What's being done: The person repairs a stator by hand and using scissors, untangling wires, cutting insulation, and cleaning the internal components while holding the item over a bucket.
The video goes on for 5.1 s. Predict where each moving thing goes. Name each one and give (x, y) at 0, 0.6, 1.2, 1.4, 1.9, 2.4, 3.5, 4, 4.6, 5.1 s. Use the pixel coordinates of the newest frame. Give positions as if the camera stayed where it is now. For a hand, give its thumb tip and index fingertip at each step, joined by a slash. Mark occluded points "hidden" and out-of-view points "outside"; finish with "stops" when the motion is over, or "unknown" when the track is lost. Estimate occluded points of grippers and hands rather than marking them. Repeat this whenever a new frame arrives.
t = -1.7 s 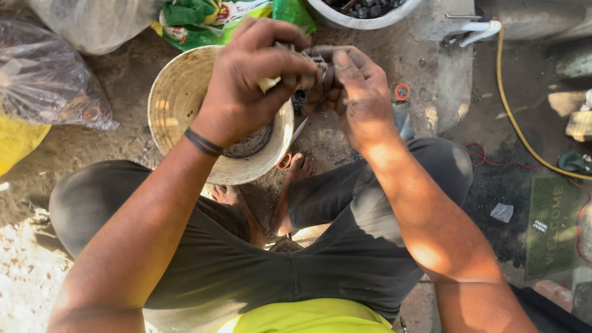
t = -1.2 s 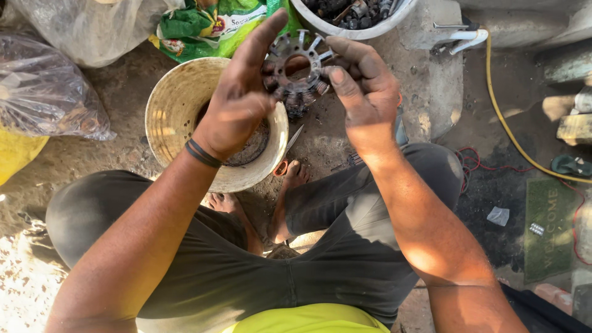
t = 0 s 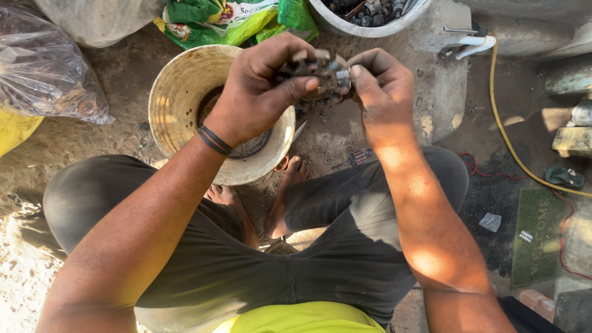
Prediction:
round metal stator with copper coils: (316, 74) (291, 52) (290, 49) (293, 51) (296, 58) (305, 63) (308, 62) (309, 63) (294, 57) (294, 72)
left hand: (317, 82)/(313, 57) (299, 52)/(284, 44) (295, 50)/(282, 40) (299, 55)/(288, 41) (298, 59)/(290, 41) (307, 66)/(297, 50) (306, 65)/(290, 63) (312, 73)/(298, 65) (290, 50)/(286, 44) (280, 51)/(285, 60)
right hand: (352, 68)/(346, 71) (353, 78)/(349, 80) (342, 69)/(343, 59) (343, 73)/(342, 68) (340, 72)/(341, 67) (353, 66)/(351, 65) (328, 68)/(336, 68) (337, 70)/(340, 72) (344, 78)/(348, 75) (305, 87)/(299, 73)

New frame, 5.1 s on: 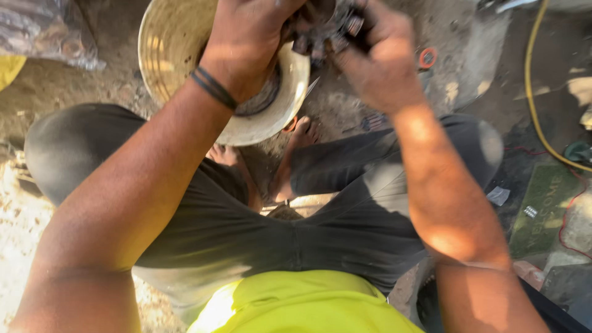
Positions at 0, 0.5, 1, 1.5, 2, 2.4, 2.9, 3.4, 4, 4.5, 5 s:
round metal stator with copper coils: (322, 20) outside outside (344, 5) (362, 11) outside outside outside outside outside outside
orange-handled scissors: (302, 105) (334, 87) (362, 73) (385, 60) (416, 46) (436, 61) (425, 26) (407, 5) (372, 7) (473, 9) (444, 44)
right hand: (333, 40)/(328, 23) (317, 110)/(323, 105) (305, 89)/(311, 96) (403, 1)/(379, 15) (410, 4)/(398, 7) outside (416, 5)/(406, 18) (382, 6)/outside (363, 19)/outside outside (416, 23)/(393, 4)

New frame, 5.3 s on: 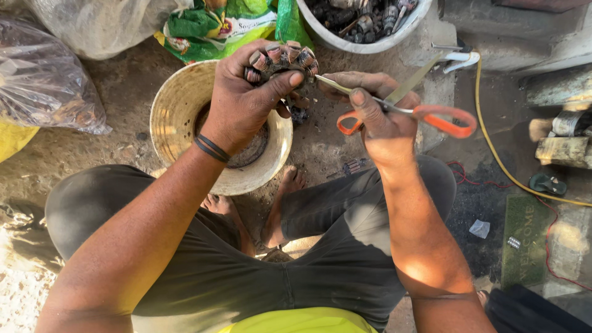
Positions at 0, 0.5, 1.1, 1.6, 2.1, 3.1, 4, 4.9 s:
round metal stator with copper coils: (282, 72) (282, 69) (284, 72) (292, 84) (286, 80) (294, 83) (296, 92) (295, 87)
orange-handled scissors: (386, 105) (381, 103) (385, 91) (392, 93) (388, 94) (404, 96) (382, 88) (395, 96)
left hand: (296, 79)/(294, 56) (297, 78)/(295, 55) (298, 81)/(294, 60) (303, 90)/(299, 68) (298, 78)/(296, 60) (305, 88)/(305, 60) (301, 90)/(305, 63) (310, 92)/(313, 70)
right hand: (356, 93)/(345, 79) (350, 92)/(341, 81) (353, 86)/(345, 77) (358, 92)/(346, 87) (357, 91)/(346, 84) (377, 89)/(366, 85) (370, 84)/(354, 91) (354, 96)/(347, 88)

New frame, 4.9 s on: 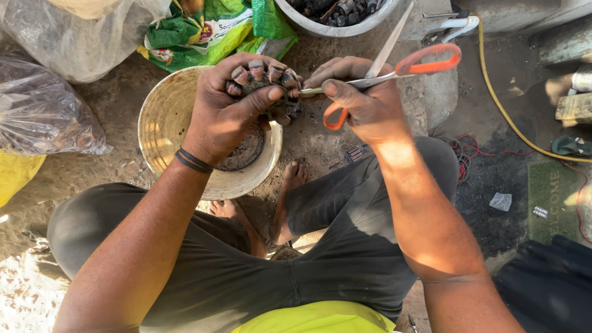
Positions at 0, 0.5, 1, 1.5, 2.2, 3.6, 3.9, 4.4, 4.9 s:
round metal stator with copper coils: (264, 88) (263, 84) (264, 87) (260, 85) (265, 85) (291, 155) (295, 141) (272, 104) (265, 85)
orange-handled scissors: (367, 82) (368, 88) (368, 85) (379, 84) (368, 91) (329, 104) (350, 96) (333, 98) (372, 86)
left hand: (279, 91)/(279, 69) (275, 85)/(266, 74) (278, 89)/(266, 76) (274, 89)/(266, 63) (282, 97)/(279, 72) (297, 120)/(316, 123) (299, 104)/(303, 124) (258, 67)/(270, 73) (272, 81)/(270, 62)
right hand: (325, 88)/(318, 81) (322, 85)/(319, 76) (328, 85)/(321, 79) (340, 82)/(332, 76) (323, 88)/(322, 82) (297, 86)/(291, 77) (310, 75)/(305, 67) (297, 96)/(299, 76) (336, 74)/(335, 63)

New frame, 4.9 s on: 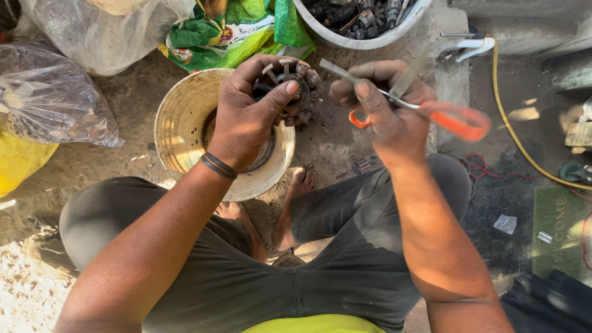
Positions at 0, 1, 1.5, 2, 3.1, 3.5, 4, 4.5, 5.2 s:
round metal stator with copper coils: (287, 90) (289, 118) (288, 113) (286, 96) (293, 94) (305, 104) (289, 99) (275, 94) (277, 106)
orange-handled scissors: (393, 98) (375, 106) (356, 130) (353, 123) (352, 112) (360, 107) (375, 101) (400, 96) (324, 139)
left hand: (294, 86)/(293, 68) (291, 89)/(299, 93) (296, 99)/(299, 102) (294, 88)/(284, 91) (304, 90)/(293, 92) (303, 105)/(301, 102) (293, 79)/(293, 86) (273, 61)/(272, 70) (292, 104)/(286, 88)
right hand: (359, 84)/(357, 73) (357, 93)/(348, 111) (316, 133)/(320, 123) (309, 123)/(311, 113) (319, 91)/(326, 90) (327, 95)/(328, 95) (346, 87)/(349, 87) (375, 77)/(378, 76) (336, 115)/(323, 88)

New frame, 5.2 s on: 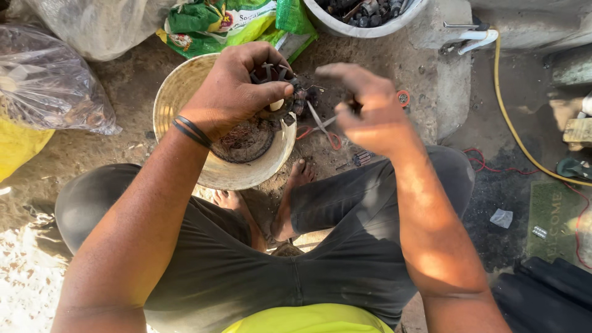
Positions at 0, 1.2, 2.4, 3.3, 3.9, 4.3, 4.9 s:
round metal stator with copper coils: (278, 93) (276, 90) (280, 75) (281, 77) (298, 99) (274, 78) (285, 79)
left hand: (293, 91)/(287, 74) (289, 82)/(282, 61) (293, 67)/(290, 46) (283, 65)/(284, 43) (308, 93)/(307, 70) (286, 68)/(279, 52) (293, 64)/(290, 48)
right hand: (337, 104)/(324, 76) (337, 92)/(332, 94) (342, 82)/(337, 78) (352, 80)/(348, 68) (321, 68)/(315, 75) (340, 74)/(330, 68) (340, 75)/(359, 94)

